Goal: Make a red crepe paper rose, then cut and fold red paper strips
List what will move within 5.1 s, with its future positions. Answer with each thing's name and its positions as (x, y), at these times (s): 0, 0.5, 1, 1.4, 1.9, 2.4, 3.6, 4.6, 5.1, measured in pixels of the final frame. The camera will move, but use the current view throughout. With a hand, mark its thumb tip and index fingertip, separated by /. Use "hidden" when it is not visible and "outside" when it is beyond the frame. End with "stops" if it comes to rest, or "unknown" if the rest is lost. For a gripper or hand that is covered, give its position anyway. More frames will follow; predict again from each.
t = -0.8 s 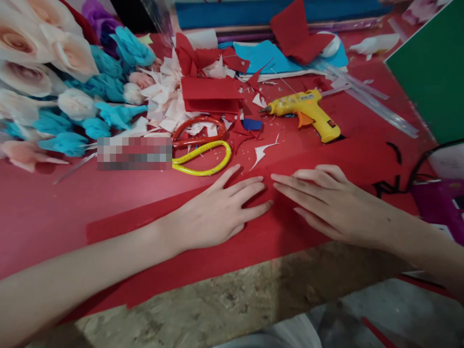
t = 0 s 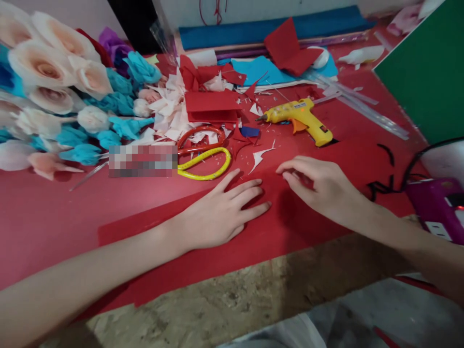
short red crepe paper strip: (220, 247) (216, 244) (203, 229) (179, 255) (213, 253) (206, 263) (201, 246) (184, 238) (189, 217)
left hand: (244, 216)/(267, 205) (243, 210)/(260, 184) (213, 199)/(220, 173) (196, 176)/(191, 157) (145, 172)/(110, 113) (151, 158)/(173, 167) (114, 117)/(141, 118) (149, 139)/(159, 143) (150, 131)/(155, 143)
right hand: (287, 173)/(278, 175) (266, 190)/(277, 193) (265, 160)/(268, 158) (240, 121)/(229, 106) (214, 123)/(218, 155) (176, 152)/(187, 179) (229, 131)/(216, 164) (217, 67)/(217, 72) (170, 102)/(190, 128)

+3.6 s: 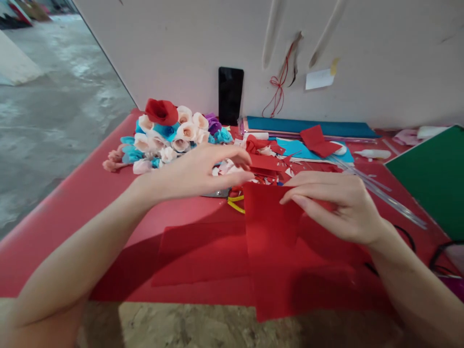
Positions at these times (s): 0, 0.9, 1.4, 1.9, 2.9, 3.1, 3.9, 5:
short red crepe paper strip: (277, 251) (269, 244) (262, 235) (270, 229) (270, 239) (270, 222) (269, 251) (269, 253)
left hand: (245, 177)/(245, 175) (251, 188)/(251, 189) (255, 185)/(246, 188) (271, 186)/(273, 165) (241, 307)/(240, 325) (246, 272)/(256, 278) (232, 266)/(243, 264) (232, 266)/(241, 263)
right hand: (299, 198)/(287, 210) (300, 174)/(294, 170) (269, 176)/(267, 185) (293, 166)/(284, 167) (276, 175)/(274, 176) (276, 170)/(273, 170) (299, 275)/(278, 272) (297, 294)/(277, 277)

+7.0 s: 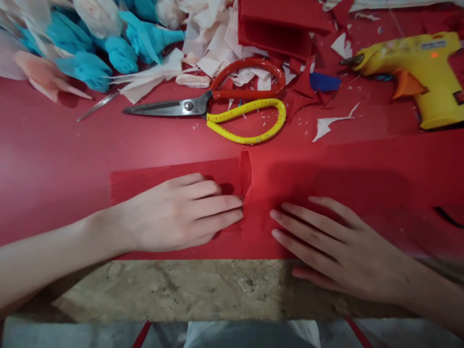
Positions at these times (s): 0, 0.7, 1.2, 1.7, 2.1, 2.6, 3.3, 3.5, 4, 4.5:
left hand: (221, 223)/(238, 215) (222, 224)/(236, 216) (228, 224)/(241, 218) (256, 236)/(264, 226) (245, 234)/(255, 231) (244, 230)/(258, 227) (241, 227)/(254, 230) (241, 228)/(253, 233) (242, 236)/(251, 235) (240, 242)/(249, 239)
right hand: (292, 263)/(272, 232) (297, 241)/(275, 227) (304, 241)/(281, 229) (305, 242)/(284, 230) (311, 245)/(290, 230) (310, 241)/(295, 222) (334, 234)/(303, 228) (332, 235)/(303, 229) (333, 242)/(304, 234) (335, 241)/(305, 237)

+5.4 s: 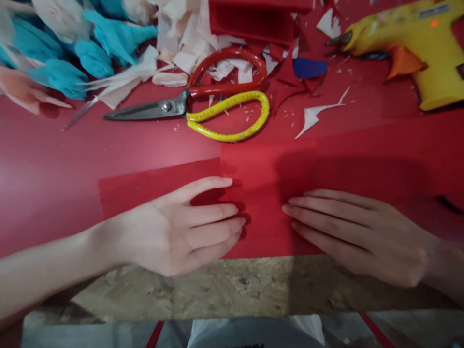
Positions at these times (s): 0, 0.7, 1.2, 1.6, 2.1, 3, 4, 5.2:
short red crepe paper strip: (268, 196) (267, 196) (268, 193) (269, 193) (257, 215) (254, 224) (253, 218) (256, 220)
left hand: (225, 245)/(241, 236) (246, 216)/(258, 203) (240, 232)/(264, 217) (247, 224)/(260, 216) (240, 267)/(244, 251) (230, 220)/(246, 199) (234, 223)/(244, 198) (234, 222)/(243, 196)
right hand: (321, 239)/(295, 232) (302, 228)/(278, 219) (288, 243)/(278, 217) (294, 230)/(278, 214) (305, 269)/(270, 242) (283, 271)/(261, 254) (262, 223)/(262, 180) (247, 241)/(253, 184)

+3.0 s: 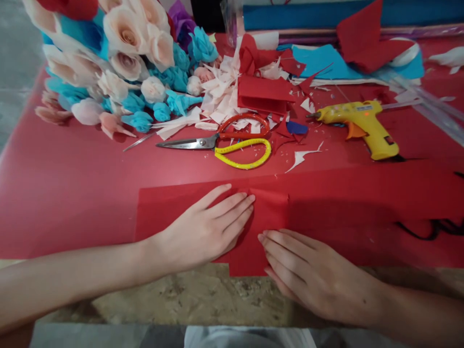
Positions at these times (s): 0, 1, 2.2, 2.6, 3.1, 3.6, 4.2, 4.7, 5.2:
short red crepe paper strip: (257, 232) (257, 228) (259, 230) (259, 230) (258, 230) (260, 233) (261, 233) (262, 244) (250, 242)
left hand: (239, 227)/(252, 212) (241, 231)/(250, 212) (241, 230)/(249, 210) (248, 236)/(257, 204) (230, 237)/(225, 189) (255, 241)/(263, 201) (234, 243)/(239, 195) (229, 216)/(248, 217) (248, 209)/(255, 231)
right hand: (280, 269)/(262, 258) (264, 232)/(264, 198) (251, 248)/(258, 201) (246, 268)/(261, 200) (247, 267)/(260, 200) (249, 262)/(264, 199) (271, 192)/(270, 181) (259, 196)/(255, 195) (263, 213)/(264, 215)

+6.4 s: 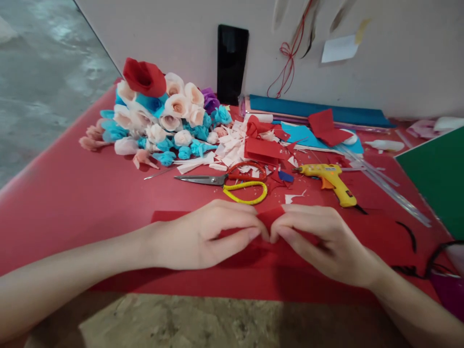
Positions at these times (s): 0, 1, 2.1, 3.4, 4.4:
short red crepe paper strip: (265, 237) (294, 247) (255, 219) (275, 242) (267, 266)
left hand: (257, 231)/(268, 244) (243, 226)/(252, 237) (257, 216)/(255, 221) (238, 202)/(256, 231) (235, 245)/(251, 263)
right hand: (282, 230)/(280, 245) (276, 259)/(271, 253) (308, 214)/(305, 205) (304, 215)/(301, 227) (313, 235)/(294, 254)

